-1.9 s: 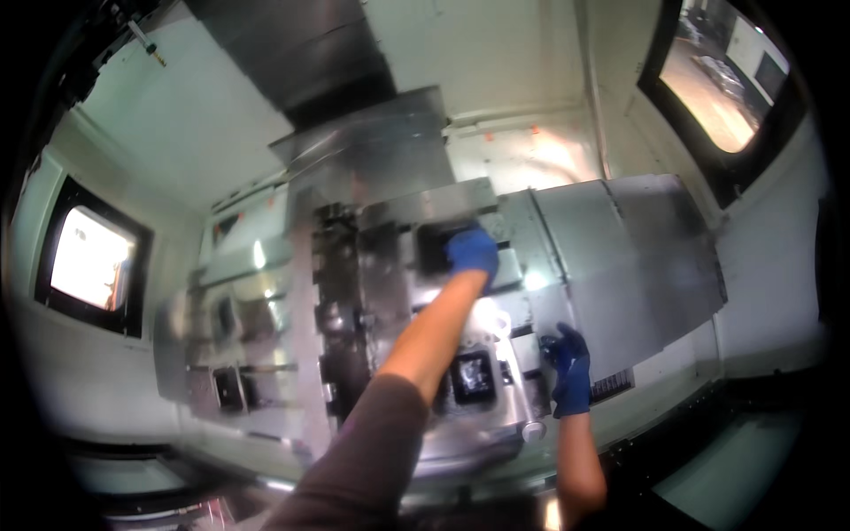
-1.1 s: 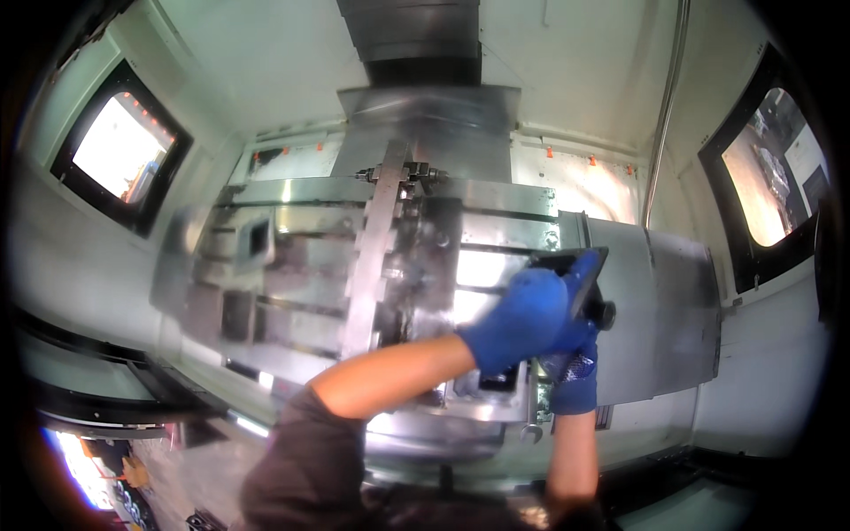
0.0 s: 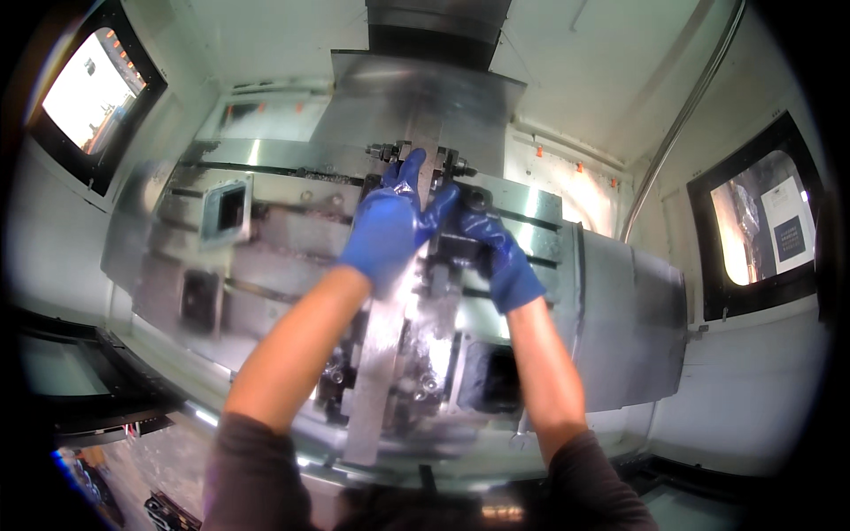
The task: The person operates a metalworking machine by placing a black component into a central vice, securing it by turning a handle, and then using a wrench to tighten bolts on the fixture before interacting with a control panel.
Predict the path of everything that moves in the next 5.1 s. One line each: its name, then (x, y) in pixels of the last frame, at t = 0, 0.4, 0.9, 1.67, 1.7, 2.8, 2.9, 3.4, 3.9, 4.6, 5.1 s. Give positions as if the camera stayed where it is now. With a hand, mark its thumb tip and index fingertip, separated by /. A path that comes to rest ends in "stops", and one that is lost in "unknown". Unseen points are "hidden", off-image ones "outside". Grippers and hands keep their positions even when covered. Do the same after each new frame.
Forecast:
dark strap clamp with nut: (454, 165) (454, 165) (454, 165) (454, 165) (454, 165) hidden hidden (468, 166) (463, 169) (471, 170) (463, 171)
left hand: (448, 203)/(418, 155) (463, 213)/(420, 154) (462, 210)/(421, 156) (451, 212)/(417, 154) (450, 212)/(417, 154) (468, 158)/(458, 113) (454, 164)/(447, 128) (449, 163)/(456, 153) (436, 156)/(437, 154) (430, 153)/(439, 149) (433, 150)/(431, 149)
right hand: (471, 226)/(462, 201) (477, 225)/(465, 206) (485, 231)/(471, 216) (472, 223)/(455, 216) (470, 222)/(453, 214) (483, 173)/(499, 158) (483, 173)/(503, 150) (457, 159)/(442, 150) (462, 176)/(450, 171) (464, 175)/(462, 170) (451, 174)/(450, 171)

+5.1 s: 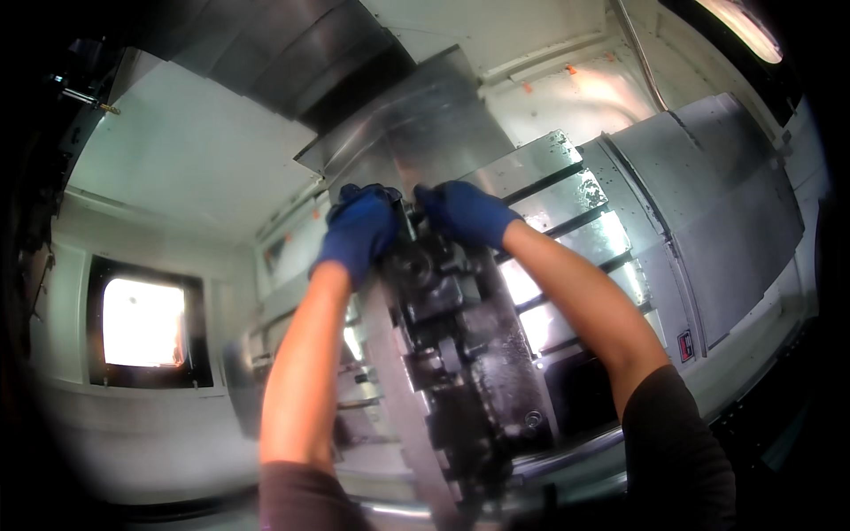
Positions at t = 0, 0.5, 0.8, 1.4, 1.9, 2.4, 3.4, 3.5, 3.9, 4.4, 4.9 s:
black flanged metal casting: (579, 393) (579, 393) (579, 393) (579, 393) (579, 393) (584, 379) (638, 436) (636, 445) (540, 415) (515, 415) (494, 432)
dark strap clamp with nut: (422, 210) (423, 209) (418, 210) (419, 213) (411, 218) (402, 224) stops
left hand: (389, 209)/(389, 206) (392, 211)/(396, 205) (390, 222)/(395, 208) (387, 217)/(393, 210) (376, 189)/(358, 162) (632, 383)/(599, 366) (649, 466)/(632, 400) (642, 469)/(625, 407) (428, 497)/(364, 484) (460, 478)/(396, 453) (484, 467)/(405, 428)
right hand: (421, 215)/(425, 207) (429, 210)/(430, 199) (423, 212)/(428, 212) (427, 216)/(424, 214) (630, 312)/(631, 303) (613, 394)/(611, 382) (636, 425)/(633, 384) (637, 449)/(632, 400) (584, 441)/(572, 385) (519, 441)/(514, 371) (514, 435)/(501, 370)

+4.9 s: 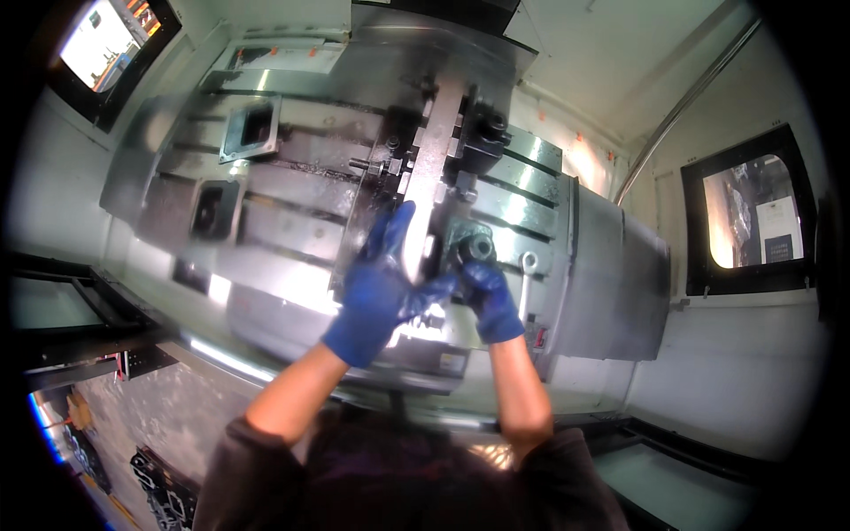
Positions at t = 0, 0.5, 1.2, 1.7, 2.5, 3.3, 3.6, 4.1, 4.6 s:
black flanged metal casting: (465, 255) (467, 255) (463, 251) (436, 288) (428, 261) (442, 277) (444, 264) (451, 252) (451, 252)
steel strap clamp with nut: (424, 319) (424, 319) (424, 319) (415, 332) (438, 349) (448, 356) (438, 339) (422, 321) (425, 319)
left hand: (444, 280)/(408, 208) (454, 284)/(403, 205) (443, 279)/(427, 212) (437, 298)/(439, 280) (404, 289)/(426, 258) (421, 290)/(439, 270) (416, 288)/(432, 266) (403, 333)/(421, 293) (430, 222)/(444, 190)
right hand: (469, 270)/(467, 227) (467, 270)/(468, 224) (468, 257)/(470, 225) (413, 300)/(406, 282) (422, 314)/(426, 290) (438, 310)/(433, 298) (416, 299)/(417, 292) (408, 299)/(409, 291) (490, 240)/(494, 219)

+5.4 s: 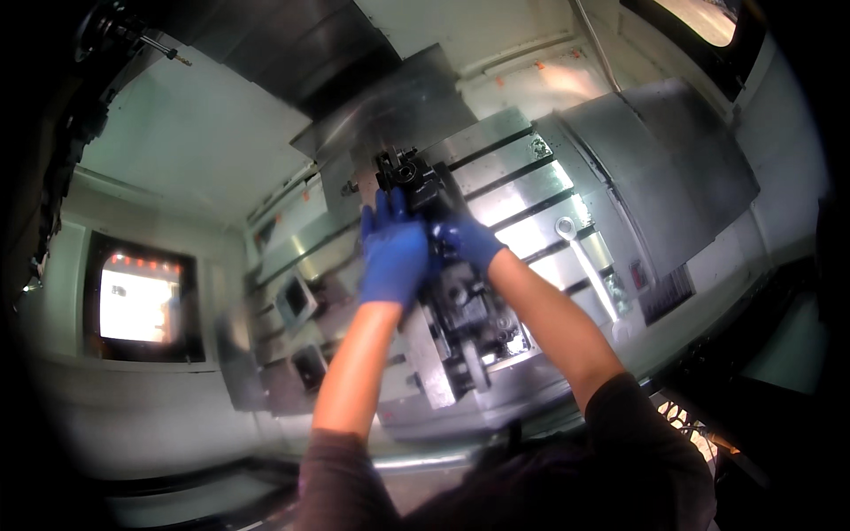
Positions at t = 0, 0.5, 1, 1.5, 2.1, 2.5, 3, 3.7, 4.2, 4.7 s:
steel strap clamp with nut: (436, 243) (443, 246) (437, 247) (439, 245) (436, 248) (440, 247) (430, 247) (440, 245) (458, 238) (427, 240)
left hand: (430, 244)/(421, 211) (425, 226)/(414, 200) (429, 233)/(415, 200) (431, 233)/(423, 203) (422, 223)/(408, 197) (430, 232)/(421, 206) (401, 246)/(383, 220) (439, 320)/(391, 287) (448, 318)/(401, 287) (418, 311)/(377, 293)
right hand: (431, 227)/(428, 224) (454, 242)/(445, 239) (452, 238)/(448, 237) (448, 253)/(447, 237) (446, 240)/(446, 229) (440, 244)/(438, 233) (446, 243)/(446, 232) (454, 243)/(461, 240) (475, 246)/(476, 245) (450, 221)/(439, 216)

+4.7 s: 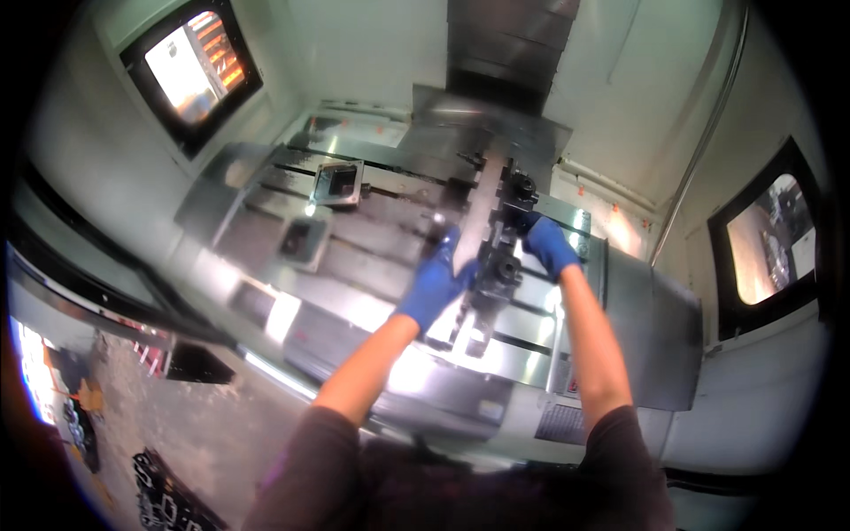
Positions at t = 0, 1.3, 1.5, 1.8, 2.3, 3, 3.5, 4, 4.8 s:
black flanged metal casting: (339, 185) (364, 190) (381, 182) (373, 193) (408, 165) (456, 208) (458, 197) stops
left hand: (474, 264)/(457, 229) (273, 259)/(278, 252) (266, 253)/(274, 244) (314, 206)/(321, 193) (389, 170)/(399, 166) (456, 188)/(460, 181) (455, 187)/(464, 191) stops
right hand: (524, 236)/(519, 228) (338, 194)/(358, 167) (360, 177)/(375, 164) (371, 190)/(388, 162) (417, 143)/(444, 128) (479, 158)/(510, 146) stops

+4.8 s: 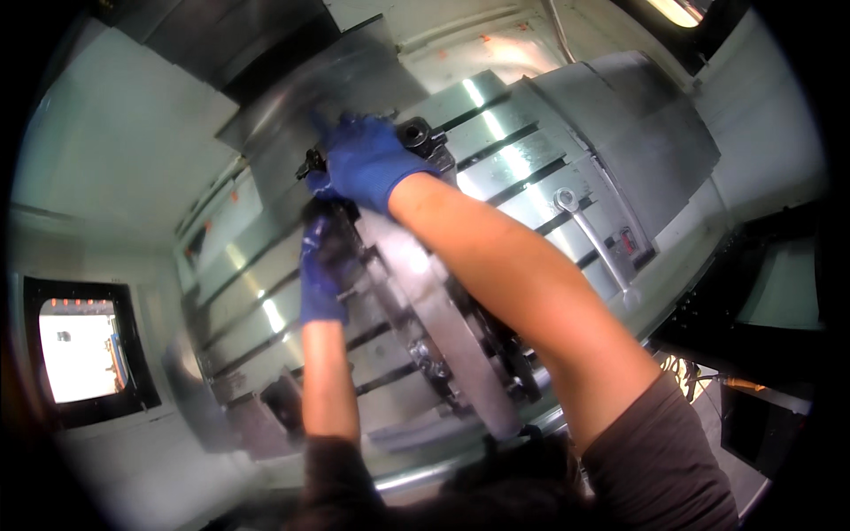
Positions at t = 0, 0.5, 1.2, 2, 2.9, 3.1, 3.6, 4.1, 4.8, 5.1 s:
black flanged metal casting: (340, 239) (338, 232) (342, 223) (346, 220) (357, 204) (362, 200) (362, 197) (354, 202) (364, 200) (361, 206)
dark strap clamp with nut: (311, 165) (311, 165) (311, 165) (311, 165) (328, 146) (338, 138) (342, 142) (329, 150) (328, 153) (327, 156)
left hand: (321, 219)/(334, 207) (327, 233)/(325, 214) (331, 217)/(331, 200) (371, 250)/(339, 208) (340, 154)/(334, 137) (343, 146)/(341, 134) (343, 145)/(348, 143) (328, 153)/(334, 147) (327, 169)/(321, 150) (328, 166)/(330, 170)
right hand: (316, 180)/(324, 113) (314, 171)/(313, 122) (323, 177)/(327, 105) (321, 174)/(331, 105) (324, 141)/(319, 122) (330, 145)/(332, 137) (324, 143)/(333, 136) (321, 153)/(324, 145) (340, 144)/(342, 107) (333, 147)/(338, 124)

